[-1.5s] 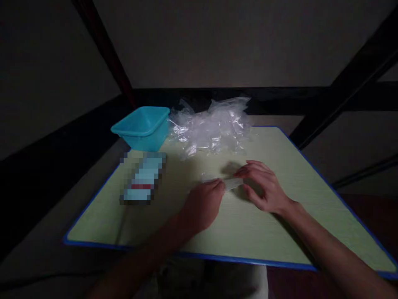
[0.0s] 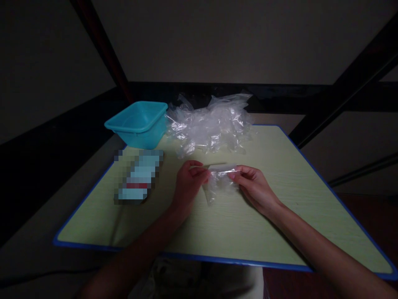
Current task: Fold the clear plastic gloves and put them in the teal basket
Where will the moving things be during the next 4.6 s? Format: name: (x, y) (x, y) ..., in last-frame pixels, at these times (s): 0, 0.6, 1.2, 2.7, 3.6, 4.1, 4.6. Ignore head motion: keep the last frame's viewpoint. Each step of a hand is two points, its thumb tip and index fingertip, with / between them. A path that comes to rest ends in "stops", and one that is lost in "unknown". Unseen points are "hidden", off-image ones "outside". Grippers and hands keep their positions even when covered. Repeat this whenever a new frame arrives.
clear plastic glove: (221, 179) (222, 178) (222, 179) (231, 182) (229, 178) (229, 177) (226, 166)
left hand: (212, 172)/(202, 167) (210, 172)/(210, 168) (211, 176)/(213, 170) (223, 174)/(220, 178) (219, 179)/(220, 180) (222, 184)/(224, 187) (221, 176)/(220, 179)
right hand: (227, 175)/(231, 178) (231, 174)/(235, 163) (233, 173)/(232, 167) (237, 170)/(243, 171) (230, 175)/(237, 167) (230, 175)/(239, 169) (234, 173)/(242, 159)

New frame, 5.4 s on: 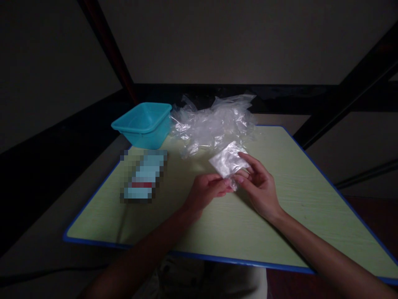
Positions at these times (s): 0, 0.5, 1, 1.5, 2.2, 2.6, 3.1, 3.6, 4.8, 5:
clear plastic glove: (229, 161) (237, 161) (235, 164) (235, 164) (235, 165) (244, 159) (269, 145) (275, 136) (198, 175) (196, 175)
teal plastic basket: (144, 125) (144, 125) (144, 125) (144, 125) hidden hidden hidden (209, 178) stops
left hand: (232, 180)/(232, 181) (232, 178)/(231, 184) (177, 144)/(174, 146) (137, 128)/(128, 129) unknown
right hand: (234, 177)/(239, 155) (236, 172)/(246, 155) (234, 176)/(244, 157) (234, 175)/(243, 157) (234, 175)/(242, 157) (244, 167)/(253, 152) (269, 153)/(281, 143) (288, 137)/(289, 126) (211, 167)/(209, 162) (203, 165)/(201, 163)

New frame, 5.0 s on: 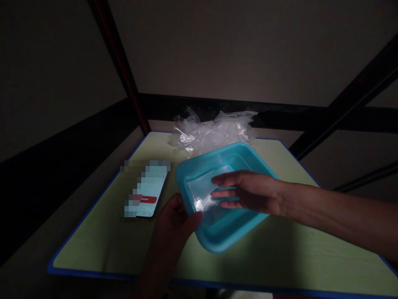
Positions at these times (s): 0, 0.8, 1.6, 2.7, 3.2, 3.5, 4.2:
clear plastic glove: (208, 193) (205, 196) (204, 195) (201, 194) (200, 197) (201, 198) (198, 194)
left hand: (205, 211)/(196, 205) (203, 210)/(194, 208) (202, 209)/(192, 208) (202, 208)/(194, 203) (203, 206)/(195, 200) (204, 205)/(195, 200) (197, 203)/(190, 200)
right hand: (215, 182)/(213, 179) (209, 184)/(208, 182) (204, 185)/(203, 194) (217, 210)/(209, 215) (199, 203)/(193, 202) (198, 200)/(192, 199) (204, 198)/(196, 197)

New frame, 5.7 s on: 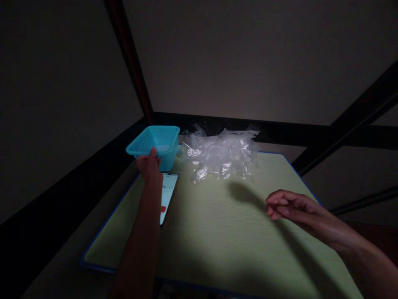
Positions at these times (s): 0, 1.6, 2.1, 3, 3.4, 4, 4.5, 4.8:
clear plastic glove: hidden hidden hidden (226, 149) (220, 178) (221, 191) (218, 195) (219, 196)
left hand: (154, 148)/(150, 155) (179, 170)/(177, 178) (208, 165)/(210, 159) (222, 130)/(227, 125) (226, 205)/(223, 207) (224, 227)/(227, 227) (219, 225)/(220, 227) (221, 227)/(225, 226)
right hand: (274, 209)/(267, 205) (246, 184)/(243, 182) (236, 162)/(232, 156) (240, 148)/(236, 133) (268, 189)/(260, 190) (244, 195)/(238, 194) (235, 222)/(228, 195) (237, 223)/(230, 195)

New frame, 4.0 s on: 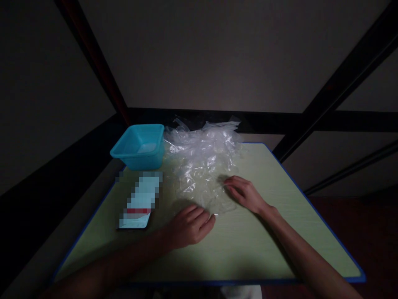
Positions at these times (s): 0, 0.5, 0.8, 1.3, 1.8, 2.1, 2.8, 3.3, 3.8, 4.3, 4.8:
clear plastic glove: (205, 184) (203, 189) (204, 190) (204, 193) (207, 201) (210, 215) (209, 221) (210, 220) (213, 218) stops
left hand: (209, 220)/(212, 219) (204, 219)/(205, 220) (205, 221)/(210, 219) (209, 231)/(207, 234) (212, 247)/(206, 252) (211, 265)/(210, 256) (213, 220)/(212, 193) (211, 219)/(210, 194) (191, 204)/(190, 201) (196, 203)/(194, 205) (188, 206)/(189, 215)
right hand: (228, 186)/(222, 186) (221, 213)/(214, 188) (223, 213)/(215, 187) (224, 211)/(217, 188) (232, 217)/(222, 187) (238, 227)/(221, 189) (210, 204)/(204, 188) (207, 212)/(208, 187) (216, 209)/(216, 184) stops

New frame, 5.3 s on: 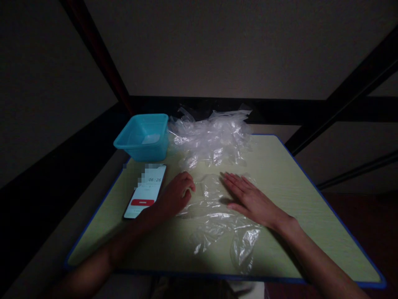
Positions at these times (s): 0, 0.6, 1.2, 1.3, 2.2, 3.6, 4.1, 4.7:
left hand: (186, 191)/(194, 194) (206, 205)/(199, 179) (206, 223)/(203, 188) (205, 223)/(202, 188) (217, 198)/(213, 179) (233, 279)/(248, 262) (229, 293)/(259, 280) (225, 295)/(253, 281)
right hand: (225, 208)/(219, 179) (217, 212)/(216, 180) (217, 212)/(217, 180) (217, 212)/(217, 180) (221, 196)/(214, 180) (232, 207)/(214, 189) (220, 217)/(213, 193) unknown

